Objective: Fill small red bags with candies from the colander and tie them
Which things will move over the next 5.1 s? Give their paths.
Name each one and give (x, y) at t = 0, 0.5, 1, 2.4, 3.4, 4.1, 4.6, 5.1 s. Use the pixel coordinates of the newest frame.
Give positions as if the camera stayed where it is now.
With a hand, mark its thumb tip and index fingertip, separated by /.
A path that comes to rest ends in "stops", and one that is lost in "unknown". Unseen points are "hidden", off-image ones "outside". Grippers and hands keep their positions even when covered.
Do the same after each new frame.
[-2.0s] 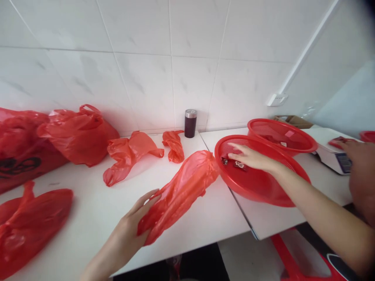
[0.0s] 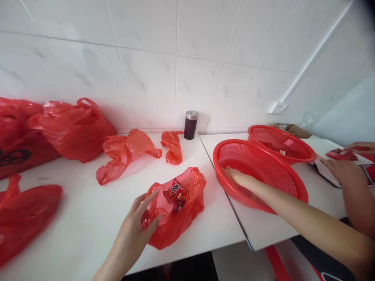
small red plastic bag: (175, 209) (174, 208) (171, 210) (142, 222) hidden hidden (88, 254) (125, 219)
red and white candy packet: hidden (213, 159) (189, 188) hidden hidden hidden hidden hidden
left hand: (156, 212)/(158, 191) (149, 215)/(146, 204) (147, 212)/(149, 203) (94, 204)/(100, 202) (133, 208)/(147, 173) (126, 176)/(133, 187) (123, 177)/(135, 170) (95, 218)/(101, 231)
right hand: (247, 158)/(243, 158) (212, 153)/(208, 147) (242, 174)/(243, 175) (188, 186)/(192, 185) (97, 177)/(57, 175) (119, 221)/(108, 223) (134, 180)/(124, 179) (173, 176)/(179, 181)

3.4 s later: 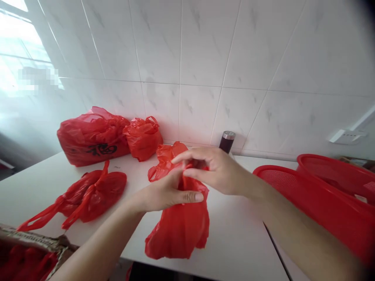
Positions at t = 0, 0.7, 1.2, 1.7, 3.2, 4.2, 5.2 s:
small red plastic bag: (179, 219) (185, 205) (191, 208) (184, 206) (181, 205) (67, 161) (85, 176)
small red plastic bag: (207, 162) (207, 162) (207, 162) (207, 162) (207, 162) (207, 162) (214, 182)
left hand: (201, 196)/(207, 175) (193, 174)/(195, 183) (183, 175)/(191, 172) (157, 201)/(157, 214) (153, 194)/(153, 195) (60, 173)/(51, 172) (197, 181)/(193, 175)
right hand: (188, 168)/(173, 162) (191, 203)/(185, 201) (193, 179)/(184, 177) (214, 187)/(217, 194) (200, 196)/(207, 195) (198, 197)/(199, 196) (226, 180)/(226, 178)

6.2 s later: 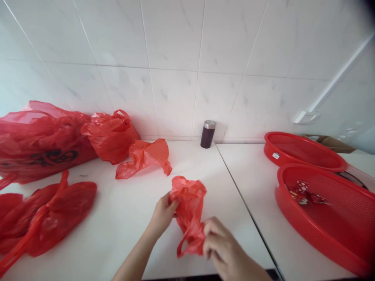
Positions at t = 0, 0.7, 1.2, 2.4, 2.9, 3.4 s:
handful of red wrapped candies: (305, 194) (305, 194) (305, 194) (245, 180) (251, 186) (257, 192)
left hand: (180, 198)/(179, 202) (150, 206)/(150, 211) (180, 208)/(179, 196) unknown
right hand: (212, 246)/(212, 258) (219, 212)/(211, 210) (205, 230)/(188, 205) (243, 188)/(249, 173) unknown

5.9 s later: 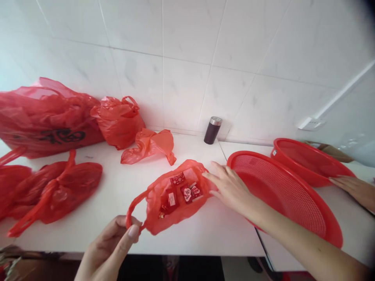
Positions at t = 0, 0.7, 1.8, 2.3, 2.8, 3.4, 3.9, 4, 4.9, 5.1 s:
small red plastic bag: (176, 197) (163, 189) (165, 211) (172, 199) (180, 198) (180, 195) (185, 198) (185, 197) (190, 195) (179, 188)
left hand: (136, 226)/(133, 232) (112, 178)/(110, 176) (172, 157)/(173, 169) (170, 177)/(177, 181) (168, 182)/(182, 174) (156, 186)/(165, 180) (175, 188)/(182, 185) (176, 186)/(182, 182) (184, 187)/(186, 181) (174, 174)/(175, 174)
right hand: (214, 187)/(203, 177) (224, 129)/(224, 125) (175, 155)/(175, 157) (183, 161)/(174, 160) (176, 184)/(169, 179) (204, 172)/(202, 176) (193, 179)/(191, 181) (194, 178)/(193, 181) (205, 176)/(203, 176) (205, 175)/(205, 173)

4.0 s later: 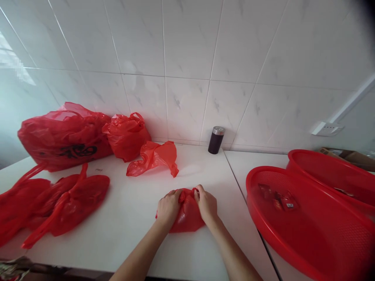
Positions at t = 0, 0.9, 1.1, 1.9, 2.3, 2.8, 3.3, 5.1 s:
small red plastic bag: (187, 211) (193, 208) (181, 201) (85, 197) (33, 195) stops
small red plastic bag: (154, 158) (154, 158) (154, 158) (154, 158) (154, 158) (165, 153) (161, 186) hidden
handful of red wrapped candies: (277, 198) (277, 198) (277, 198) (277, 198) (277, 198) (277, 198) (277, 198) (257, 188)
left hand: (177, 199)/(183, 195) (185, 201)/(187, 194) (173, 187)/(175, 187) unknown
right hand: (196, 190)/(195, 193) (207, 189)/(206, 188) (207, 188)/(208, 185) (204, 190)/(206, 189) (201, 189)/(203, 189) (194, 187)/(195, 181) (193, 184)/(188, 178) (257, 192)/(255, 184)

